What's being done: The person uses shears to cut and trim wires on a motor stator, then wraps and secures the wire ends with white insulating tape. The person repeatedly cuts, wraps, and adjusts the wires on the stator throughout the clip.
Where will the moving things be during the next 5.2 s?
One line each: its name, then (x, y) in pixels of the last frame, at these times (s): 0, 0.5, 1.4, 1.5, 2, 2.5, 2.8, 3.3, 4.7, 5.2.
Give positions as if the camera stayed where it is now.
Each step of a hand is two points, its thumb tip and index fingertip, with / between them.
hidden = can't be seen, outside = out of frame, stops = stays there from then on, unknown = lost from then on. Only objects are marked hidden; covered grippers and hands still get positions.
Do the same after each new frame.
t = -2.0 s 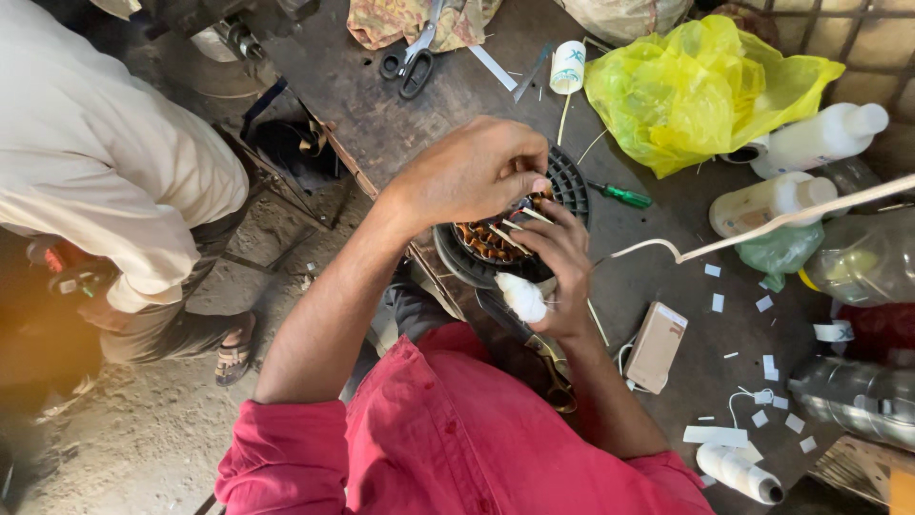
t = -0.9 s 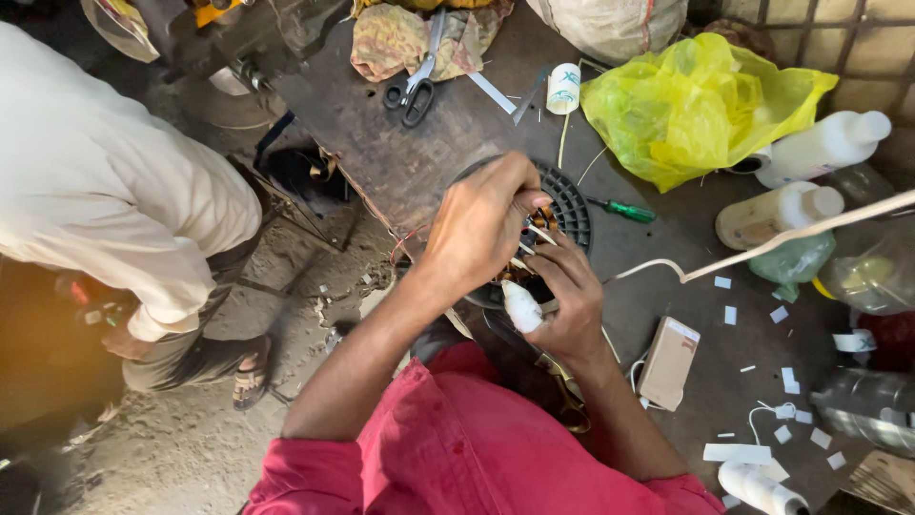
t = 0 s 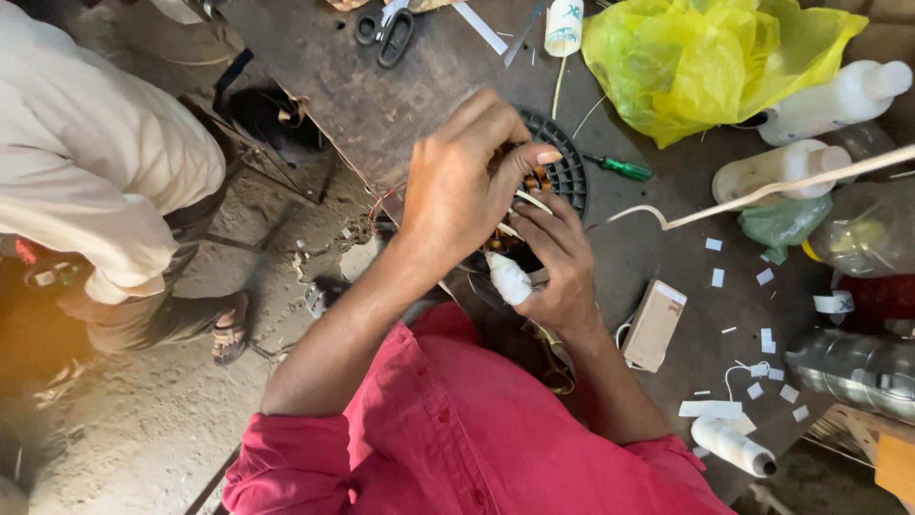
left hand: (547, 153)/(514, 149) (535, 154)/(504, 160) (544, 159)/(507, 158) (543, 159)/(509, 159) (553, 154)/(510, 153) (555, 149)/(521, 164) (557, 152)/(525, 168) (563, 149)/(520, 160) (548, 125)/(515, 127) (483, 249)/(434, 186)
right hand: (498, 258)/(514, 219) (495, 266)/(520, 229) (472, 273)/(500, 225) (473, 274)/(500, 228) (479, 260)/(508, 217) (481, 261)/(507, 205) (475, 263)/(509, 198) (467, 261)/(507, 192) (488, 278)/(499, 220) (550, 219)/(571, 144)

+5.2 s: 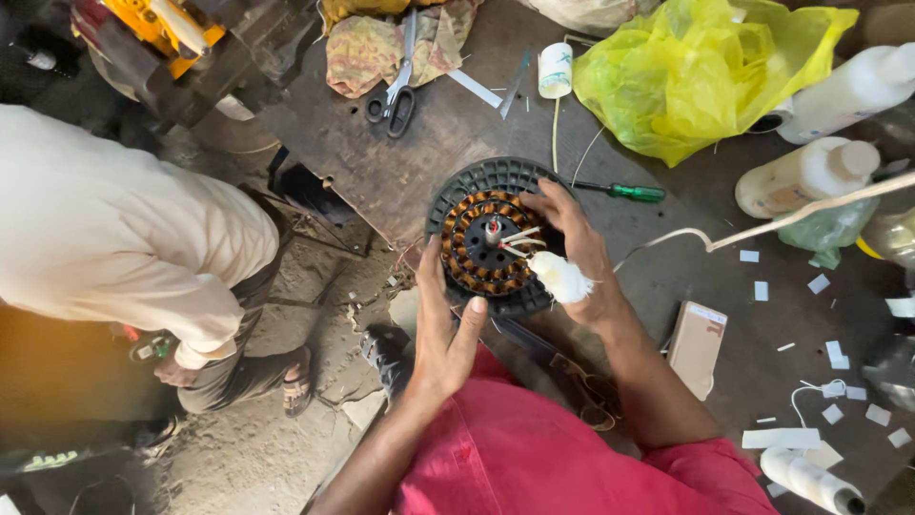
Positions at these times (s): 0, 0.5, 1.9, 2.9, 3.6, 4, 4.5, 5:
copper-wound motor stator with lead wires: (492, 243) (507, 241) (515, 241) (522, 237) (512, 237) (506, 239) (506, 235) (503, 230)
thin looped steel wire: hidden hidden (526, 178) (550, 177) (539, 198) (540, 196) (536, 181) (533, 175)
left hand: (473, 296)/(427, 242) (494, 234)/(483, 217) (522, 233)/(516, 220) (508, 233)/(518, 220) (517, 291)/(507, 262) (517, 294)/(508, 262) (496, 274)/(492, 241) (501, 285)/(494, 251)
right hand: (532, 261)/(548, 186) (513, 324)/(524, 264) (510, 314)/(530, 261) (509, 301)/(530, 254) (528, 300)/(550, 236) (506, 305)/(528, 249) (515, 291)/(523, 249) (506, 283)/(520, 243)

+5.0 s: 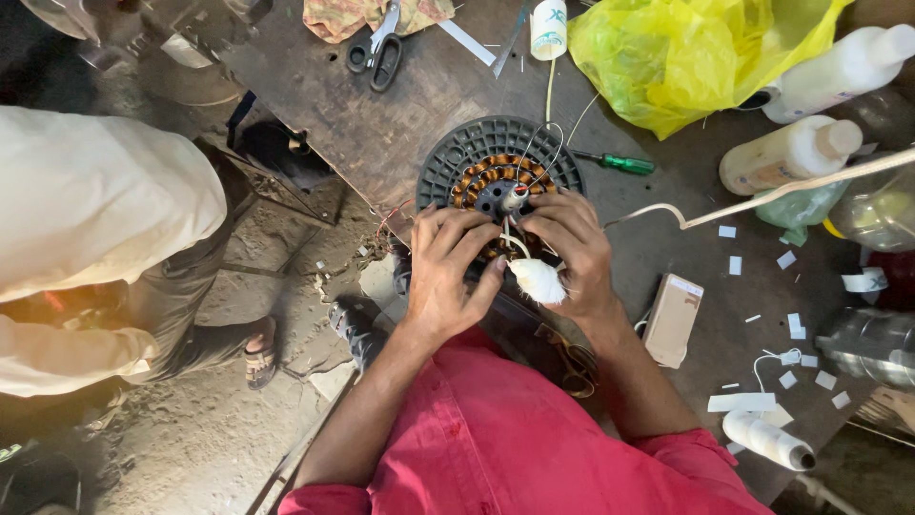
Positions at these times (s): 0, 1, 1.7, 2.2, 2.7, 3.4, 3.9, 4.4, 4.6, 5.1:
copper-wound motor stator with lead wires: (505, 206) (500, 209) (509, 209) (514, 209) (505, 210) (508, 214) (502, 215) (514, 213) (527, 204) (529, 201)
thin looped steel wire: (543, 147) (546, 145) (561, 158) (550, 152) (551, 145) (551, 145) (551, 145) (551, 140) (540, 143) (512, 148)
left hand: (500, 264)/(495, 228) (494, 290)/(510, 237) (512, 201)/(515, 185) (508, 193)/(510, 176) (353, 291)/(378, 300) (271, 477)/(356, 485) outside (535, 230)/(536, 212) (558, 194)/(547, 179) (548, 203)/(535, 187)
right hand: (506, 263)/(522, 220) (512, 259)/(522, 230) (513, 248)/(524, 231) (510, 253)/(519, 231) (508, 265)/(529, 227) (524, 255)/(541, 217) (515, 251)/(533, 220) (516, 264)/(531, 233) stops

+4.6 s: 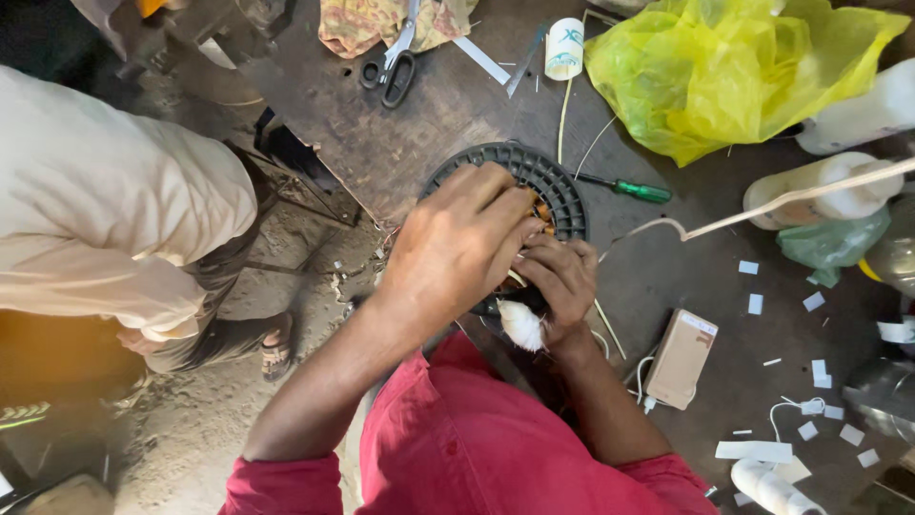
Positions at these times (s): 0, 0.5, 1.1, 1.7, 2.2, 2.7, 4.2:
copper-wound motor stator with lead wires: (508, 232) (512, 227) (511, 225) (512, 230) (508, 227) (508, 224) (487, 221)
thin looped steel wire: (517, 173) (490, 176) (462, 179) hidden hidden (480, 168) hidden
left hand: (532, 227)/(520, 212) (528, 233)/(512, 217) (522, 226)/(516, 211) (521, 229)/(504, 213) (522, 239)/(504, 225) (519, 226)/(505, 212) (499, 294)/(483, 261)
right hand: (498, 291)/(517, 260) (499, 293)/(518, 262) (496, 297)/(524, 263) (500, 293)/(523, 260) (494, 288)/(521, 261) (492, 290)/(516, 264) (507, 246)/(514, 231)

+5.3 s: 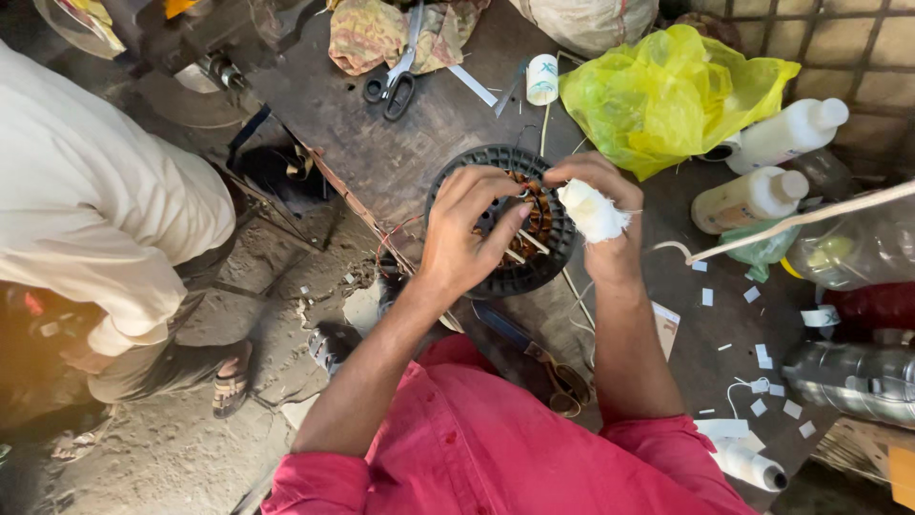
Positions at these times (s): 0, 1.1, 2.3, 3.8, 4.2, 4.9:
copper-wound motor stator with lead wires: (510, 219) (532, 231) (496, 215) (492, 212) (496, 209) (499, 208)
left hand: (523, 211)/(514, 191) (526, 197)/(532, 185) (475, 224)/(473, 201) (486, 223)/(484, 210) stops
right hand: (574, 198)/(554, 178) (513, 256)/(527, 238) (545, 288)/(540, 253) (541, 188)/(545, 182) (549, 186)/(549, 185) (531, 192)/(539, 179)

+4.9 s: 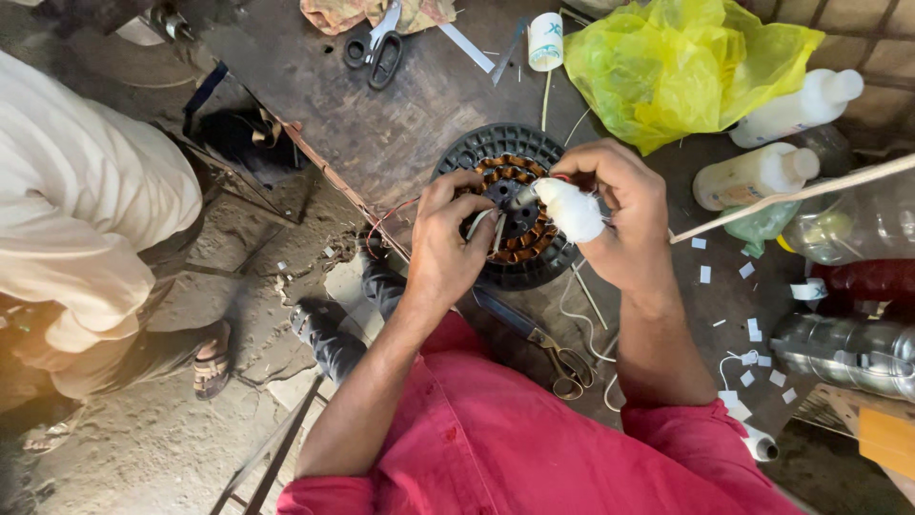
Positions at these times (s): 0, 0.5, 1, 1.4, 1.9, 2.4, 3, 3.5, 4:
left hand: (489, 219)/(490, 205) (498, 230)/(487, 205) (494, 228)/(491, 212) (490, 225)/(485, 219) (492, 220)/(484, 216) (496, 224)/(492, 213) (480, 223)/(468, 203) (475, 212)/(477, 199) (485, 216)/(489, 205)
right hand: (553, 193)/(560, 178) (552, 186)/(557, 169) (551, 183)/(558, 166) (544, 182)/(551, 168) (536, 180)/(543, 167) (544, 177)/(550, 162) (551, 180)/(554, 165) (555, 175)/(559, 164) (552, 166)/(559, 161)

